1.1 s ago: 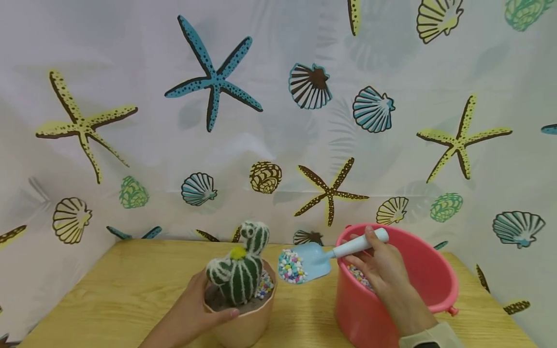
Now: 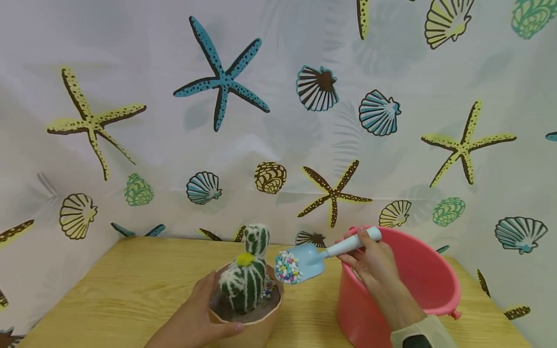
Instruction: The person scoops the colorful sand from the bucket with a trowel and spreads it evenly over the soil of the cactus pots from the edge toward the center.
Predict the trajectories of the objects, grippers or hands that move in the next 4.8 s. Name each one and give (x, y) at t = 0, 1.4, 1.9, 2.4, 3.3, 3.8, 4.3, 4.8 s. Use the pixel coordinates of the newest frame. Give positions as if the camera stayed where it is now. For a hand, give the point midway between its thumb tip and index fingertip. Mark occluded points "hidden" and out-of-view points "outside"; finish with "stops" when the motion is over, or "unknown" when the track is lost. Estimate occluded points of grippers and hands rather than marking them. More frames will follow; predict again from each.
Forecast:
light blue trowel: (324, 254) (310, 255) (307, 248) (301, 256) (301, 252) (302, 255) (320, 248) (348, 237)
right hand: (332, 222) (312, 215) (309, 209) (299, 215) (300, 215) (305, 217) (324, 211) (355, 205)

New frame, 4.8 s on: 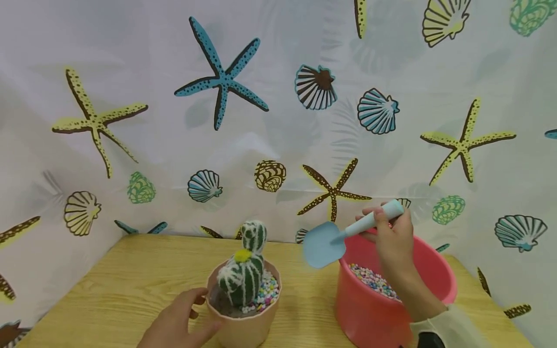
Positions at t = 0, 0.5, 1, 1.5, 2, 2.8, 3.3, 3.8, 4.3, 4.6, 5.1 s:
light blue trowel: (345, 234) (387, 223) (397, 251) (401, 259) (401, 260) (402, 263) (403, 263) (406, 254) (402, 259) (397, 258) (392, 260)
left hand: (208, 291) (225, 308) (251, 304) (274, 301) (298, 293) (317, 262) (328, 251) (334, 250) stops
right hand: (352, 202) (396, 192) (390, 210) (387, 217) (388, 221) (393, 227) (394, 228) (392, 223) (381, 230) (376, 227) (381, 223)

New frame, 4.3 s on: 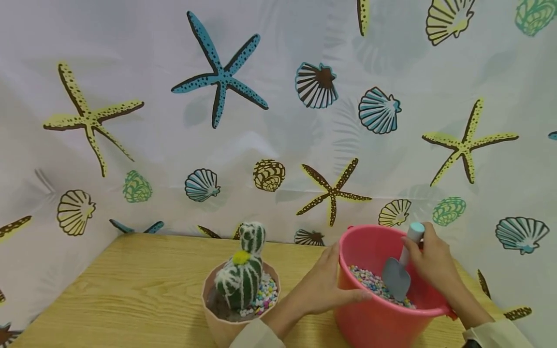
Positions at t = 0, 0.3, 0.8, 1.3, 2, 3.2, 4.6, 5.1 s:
light blue trowel: (403, 261) (398, 260) (393, 262) (405, 252) (397, 257) (390, 258) stops
right hand: (381, 231) (377, 228) (382, 225) (386, 220) (373, 228) (375, 213) (387, 219) (391, 219)

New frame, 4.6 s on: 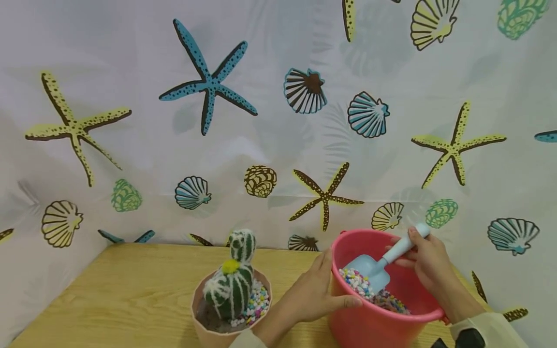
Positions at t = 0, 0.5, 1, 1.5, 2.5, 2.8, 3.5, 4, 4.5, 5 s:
light blue trowel: (384, 261) (385, 259) (392, 253) (392, 251) (390, 254) (389, 257) (385, 260) (375, 264) (362, 270) (353, 272)
left hand: (327, 258) (325, 259) (325, 259) (324, 258) (306, 264) (301, 269) (288, 279) (269, 286) (251, 295) (235, 304)
right hand: (379, 223) (383, 223) (395, 220) (398, 222) (398, 226) (401, 231) (401, 236) (392, 236) (382, 242) (374, 242)

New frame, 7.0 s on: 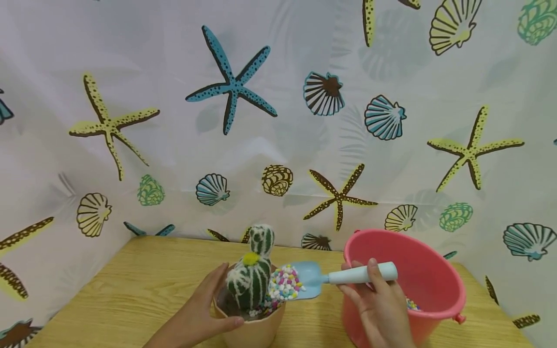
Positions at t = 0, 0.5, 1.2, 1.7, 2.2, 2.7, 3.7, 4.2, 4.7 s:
light blue trowel: (326, 278) (327, 278) (322, 278) (316, 277) (310, 280) (304, 280) (295, 270) (297, 273) (290, 277)
left hand: (226, 275) (225, 281) (222, 284) (221, 287) stops
right hand: (349, 246) (349, 246) (344, 244) (337, 244) (325, 246) (314, 241) (298, 229) (298, 230) (288, 232)

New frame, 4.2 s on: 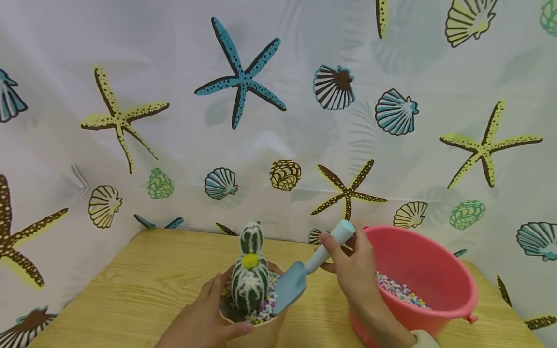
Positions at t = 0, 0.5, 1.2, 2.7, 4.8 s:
light blue trowel: (305, 269) (299, 273) (303, 260) (341, 260) (421, 248)
right hand: (307, 225) (296, 227) (294, 225) (343, 219) (429, 213)

